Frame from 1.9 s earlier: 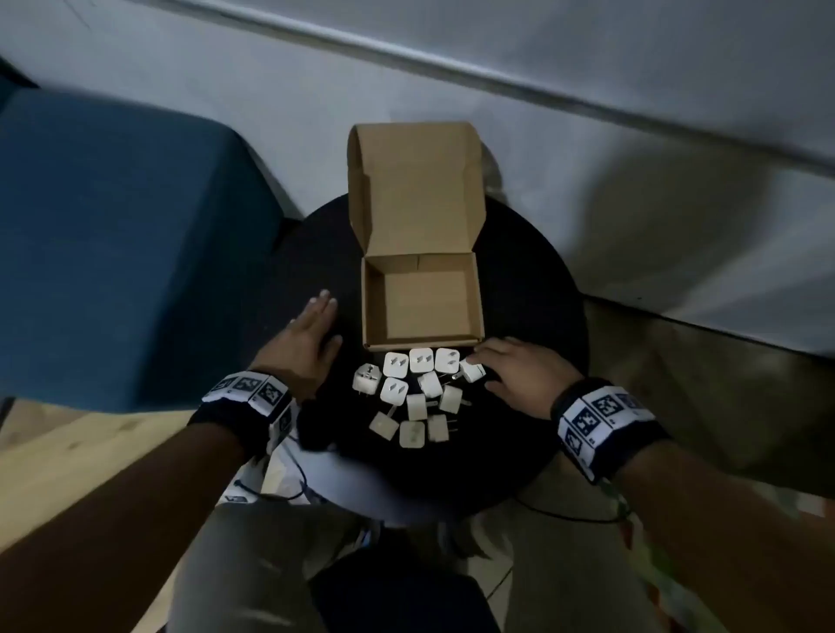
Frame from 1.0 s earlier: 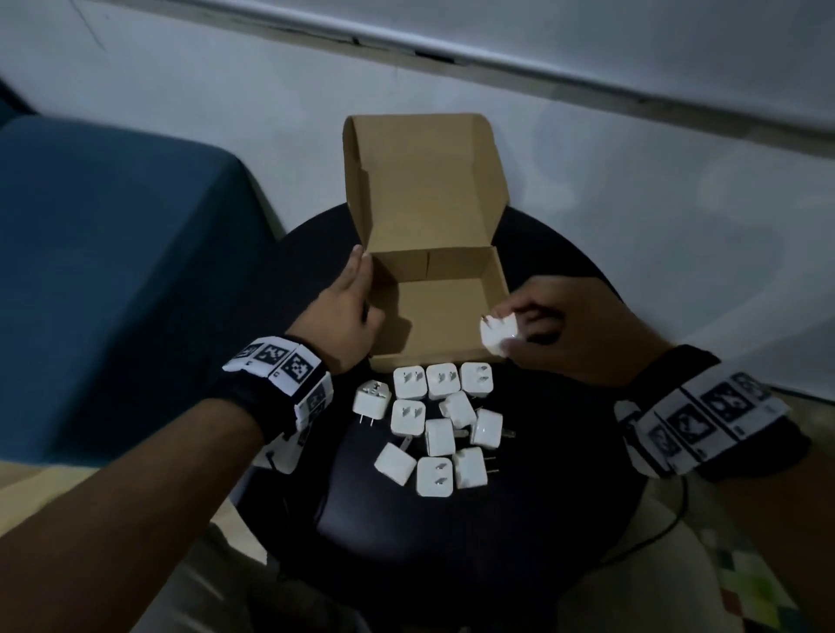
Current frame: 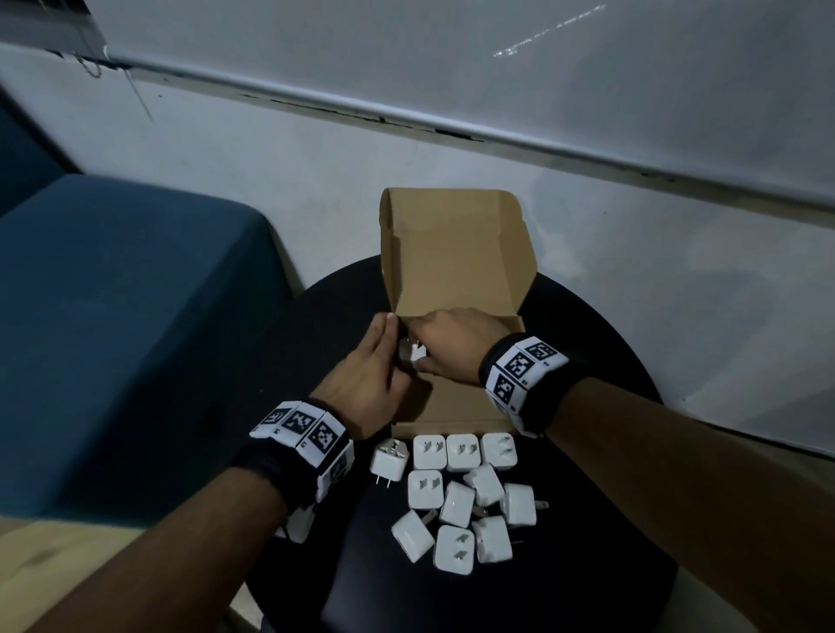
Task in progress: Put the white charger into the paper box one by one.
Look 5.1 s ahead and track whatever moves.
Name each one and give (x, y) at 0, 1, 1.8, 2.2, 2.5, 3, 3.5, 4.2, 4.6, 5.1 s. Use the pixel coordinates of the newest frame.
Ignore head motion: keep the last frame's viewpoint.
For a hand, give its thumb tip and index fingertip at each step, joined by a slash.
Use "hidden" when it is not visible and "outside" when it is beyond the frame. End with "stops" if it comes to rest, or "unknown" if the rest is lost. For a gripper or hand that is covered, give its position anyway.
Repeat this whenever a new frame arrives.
white charger: (519, 504) (523, 514) (450, 365) (439, 355) stops
white charger: (498, 450) (498, 450) (498, 450) (498, 450) (498, 450) (495, 449) (519, 468) (460, 361) (463, 353) (466, 353)
right hand: (415, 358)/(414, 336) (523, 550)/(502, 493) (455, 377)/(441, 354) (445, 375)/(438, 337) (435, 367)/(446, 335) (517, 479)/(497, 446) (521, 491)/(521, 472) (470, 368)/(460, 359) (468, 370)/(462, 334) (506, 525)/(471, 482)

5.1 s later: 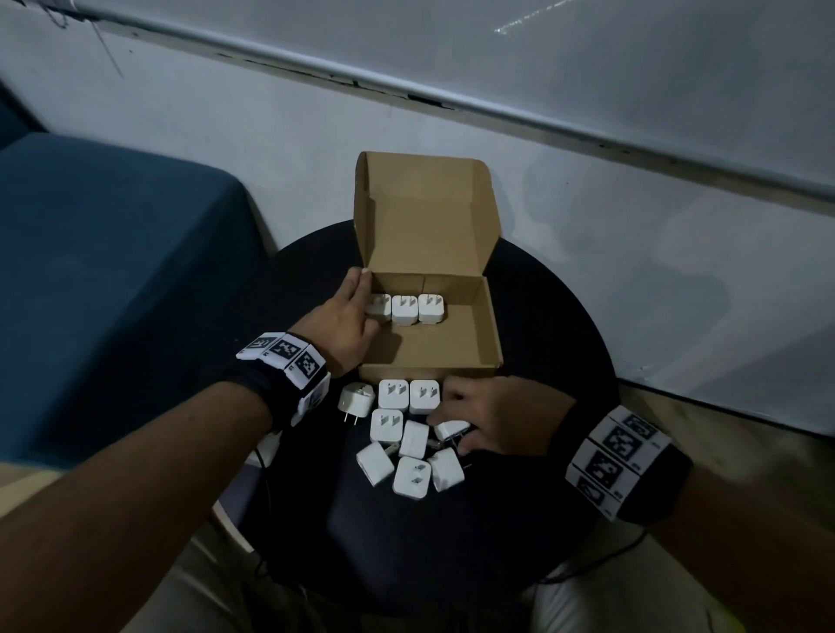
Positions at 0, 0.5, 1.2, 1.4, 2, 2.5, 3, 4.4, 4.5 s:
white charger: (451, 428) (464, 311) (455, 307) (454, 315) (454, 307) stops
white charger: (424, 395) (424, 395) (424, 395) (424, 395) (424, 395) (424, 395) (425, 397) (428, 405) (435, 418)
right hand: (459, 453)/(430, 419) (470, 330)/(440, 301) (437, 320)/(476, 296) (445, 333)/(475, 300) (453, 317)/(472, 290) (410, 335)/(401, 328) (439, 425)/(419, 395) (433, 395)/(437, 403) (443, 415)/(436, 409)

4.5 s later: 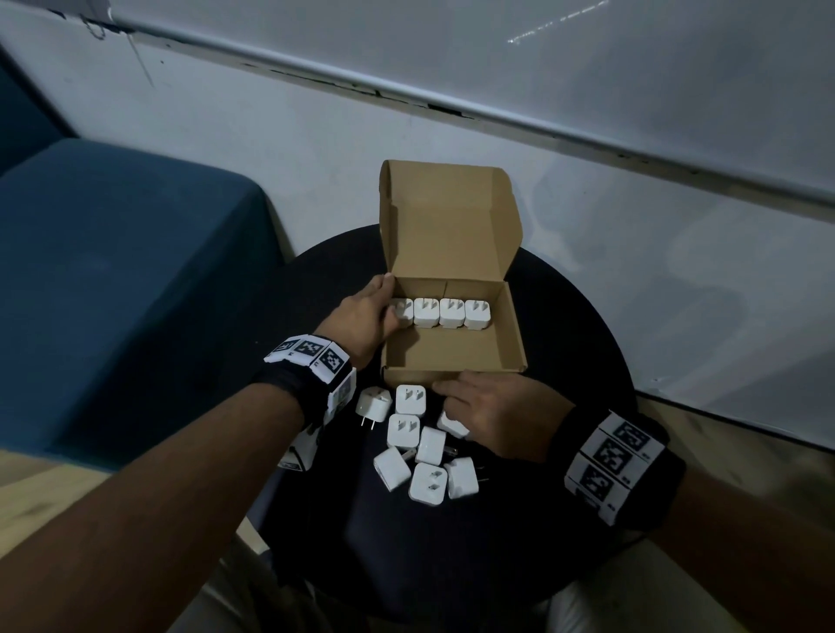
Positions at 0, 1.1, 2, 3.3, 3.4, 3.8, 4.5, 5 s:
white charger: (451, 423) (404, 338) stops
white charger: (411, 399) (411, 399) (432, 404) (431, 335) (431, 336) (436, 341) (428, 333) (428, 334)
right hand: (460, 420)/(453, 414) (400, 339)/(399, 321) (437, 410)/(426, 394) (438, 347)/(426, 326) (434, 348)/(423, 321) (454, 331)/(430, 330) (432, 350)/(429, 315) (380, 406)/(362, 413)

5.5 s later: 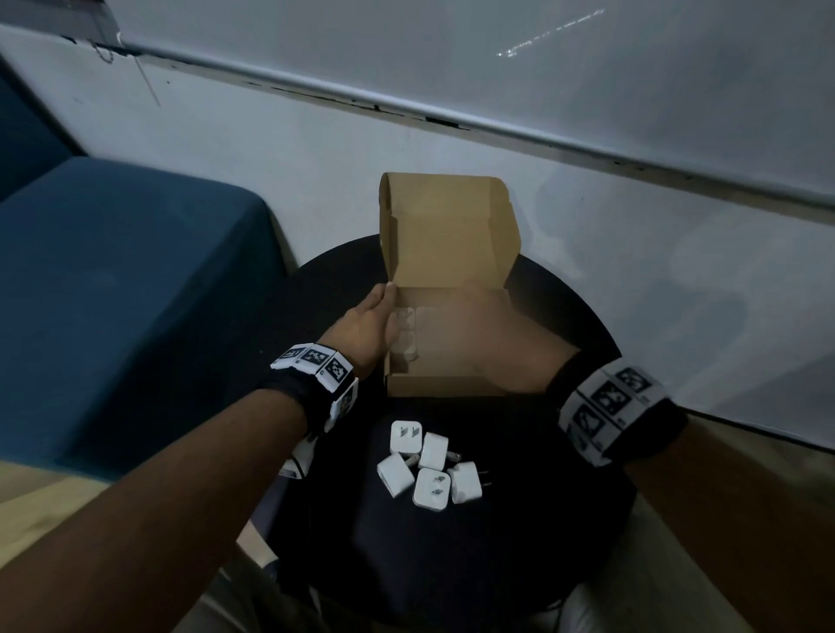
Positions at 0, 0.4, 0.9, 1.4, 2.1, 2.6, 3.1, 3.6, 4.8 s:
white charger: (428, 378) (468, 350) (459, 343) stops
white charger: (465, 482) (465, 482) (465, 482) (465, 482) (500, 365) (486, 344) (481, 345) hidden hidden
white charger: (433, 450) (433, 450) (433, 450) (433, 450) (433, 450) (433, 450) (433, 450) (433, 450) (440, 342)
right hand: (458, 353)/(421, 331) (456, 368)/(449, 354) (463, 355)/(441, 306) (439, 367)/(432, 352) (494, 392)/(484, 347) (489, 355)/(465, 322) (500, 354)/(459, 316) (451, 375)/(438, 353) (437, 369)/(426, 326)

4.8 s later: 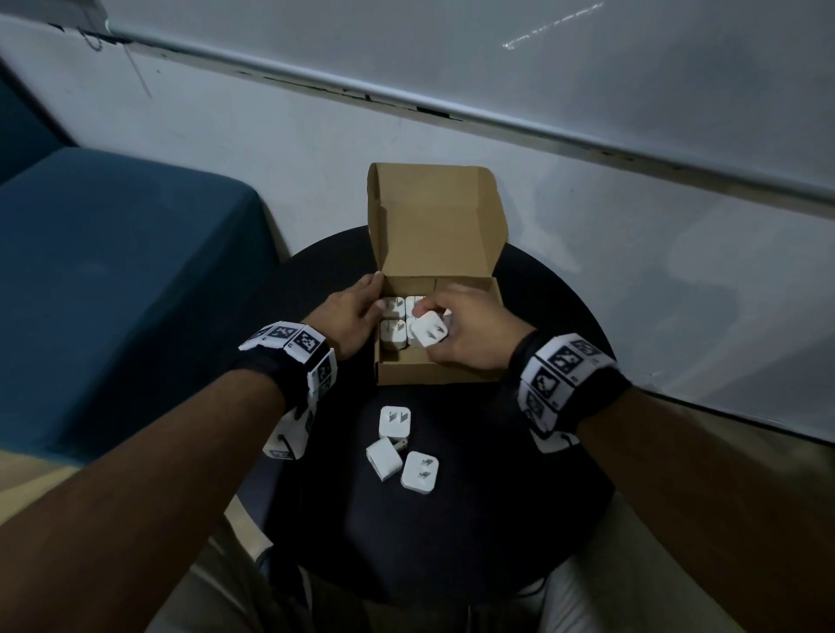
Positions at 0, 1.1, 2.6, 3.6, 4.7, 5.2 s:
white charger: (429, 329) (435, 353) (397, 350) stops
white charger: (394, 422) (394, 422) (407, 426) (439, 344) (430, 344) (420, 347)
right hand: (426, 355)/(415, 313) (436, 346)/(415, 357) (420, 420)/(384, 410) (443, 354)/(433, 329) (426, 355)/(425, 334) (410, 359)/(431, 337)

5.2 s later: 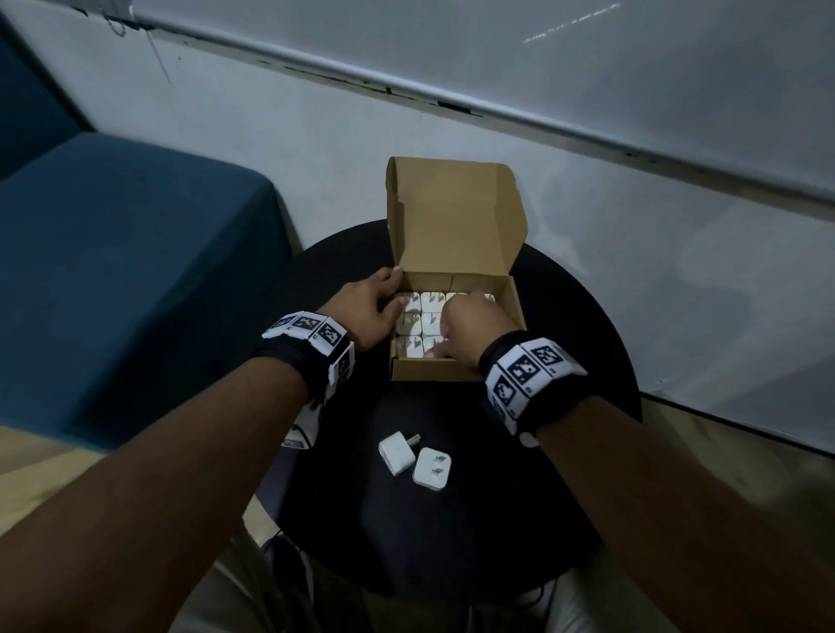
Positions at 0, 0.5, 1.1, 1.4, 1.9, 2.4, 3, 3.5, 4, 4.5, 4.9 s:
white charger: (397, 453) (397, 453) (397, 453) (396, 453) (481, 323) (474, 339) (467, 345) stops
white charger: (432, 469) (432, 469) (432, 469) (432, 469) (432, 469) (432, 469) (432, 469) (432, 469) (501, 334) (520, 319) (493, 322)
right hand: (424, 356)/(446, 335) (436, 356)/(435, 338) (401, 346)/(409, 337) (396, 487)/(373, 431) (470, 346)/(465, 303) (472, 352)/(466, 323) (474, 354)/(460, 339) (431, 402)/(421, 379) (495, 360)/(481, 316) (508, 337)/(511, 286) (494, 331)/(482, 309)

